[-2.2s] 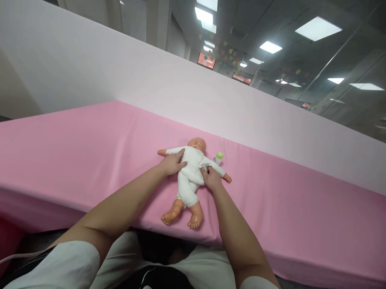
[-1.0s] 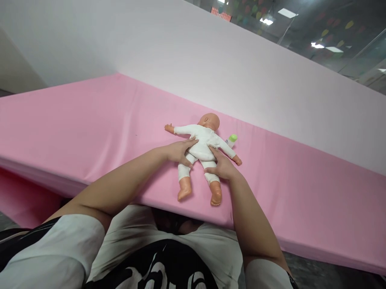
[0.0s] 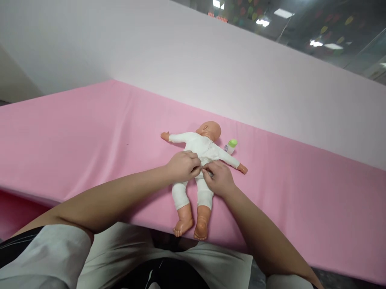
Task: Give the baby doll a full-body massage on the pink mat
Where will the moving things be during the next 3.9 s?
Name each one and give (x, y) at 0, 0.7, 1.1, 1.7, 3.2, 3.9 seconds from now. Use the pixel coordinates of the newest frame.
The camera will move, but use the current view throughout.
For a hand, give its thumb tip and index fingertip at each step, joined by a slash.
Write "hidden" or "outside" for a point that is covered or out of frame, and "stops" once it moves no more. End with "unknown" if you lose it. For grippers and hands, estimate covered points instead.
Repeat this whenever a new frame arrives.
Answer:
left hand: (200, 167)/(195, 170) (198, 170)/(205, 162) (199, 167)/(202, 153) (201, 165)/(199, 164) (204, 157)/(205, 149) (204, 156)/(204, 145)
right hand: (204, 170)/(203, 172) (208, 168)/(204, 164) (208, 166)/(205, 157) (206, 166)/(202, 165) (206, 156)/(206, 150) (205, 155)/(205, 147)

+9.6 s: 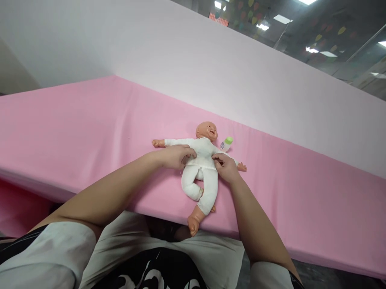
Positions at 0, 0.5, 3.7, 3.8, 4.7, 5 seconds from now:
left hand: (185, 168)/(196, 159) (191, 166)/(198, 150) (203, 127)/(203, 123) stops
right hand: (216, 162)/(211, 158) (209, 172)/(209, 151) (213, 129)/(213, 127) (214, 130)/(214, 127) (212, 130)/(213, 129) (211, 132)/(213, 129)

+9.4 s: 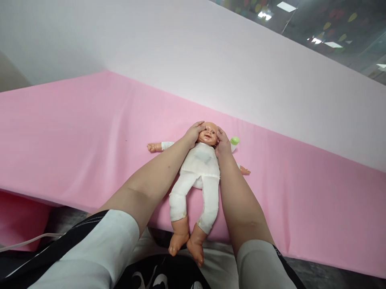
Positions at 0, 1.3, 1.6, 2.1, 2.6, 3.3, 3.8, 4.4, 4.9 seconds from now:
left hand: (206, 127)/(206, 121) (206, 135)/(204, 127) (205, 140)/(202, 127) (207, 138)/(204, 129) (203, 133)/(202, 127) (205, 135)/(201, 127) (208, 139)/(204, 130) (202, 132)/(204, 130) (208, 139)/(203, 134)
right hand: (217, 131)/(218, 127) (213, 137)/(216, 134) (204, 141)/(216, 133) (207, 139)/(215, 133) (217, 136)/(217, 134) (213, 139)/(217, 133) (208, 140)/(217, 134) (217, 137)/(216, 134) (208, 140)/(216, 138)

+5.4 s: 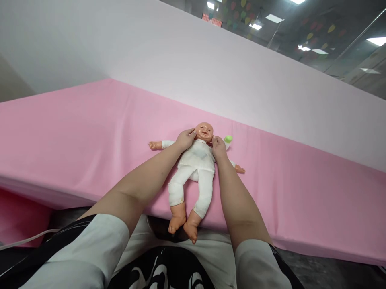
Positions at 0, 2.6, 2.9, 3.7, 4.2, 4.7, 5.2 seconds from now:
right hand: (212, 135)/(209, 138) (215, 139)/(213, 137) (224, 144)/(228, 132) (219, 145)/(223, 135) (208, 143)/(212, 129) (170, 167)/(174, 139) (181, 157)/(186, 137)

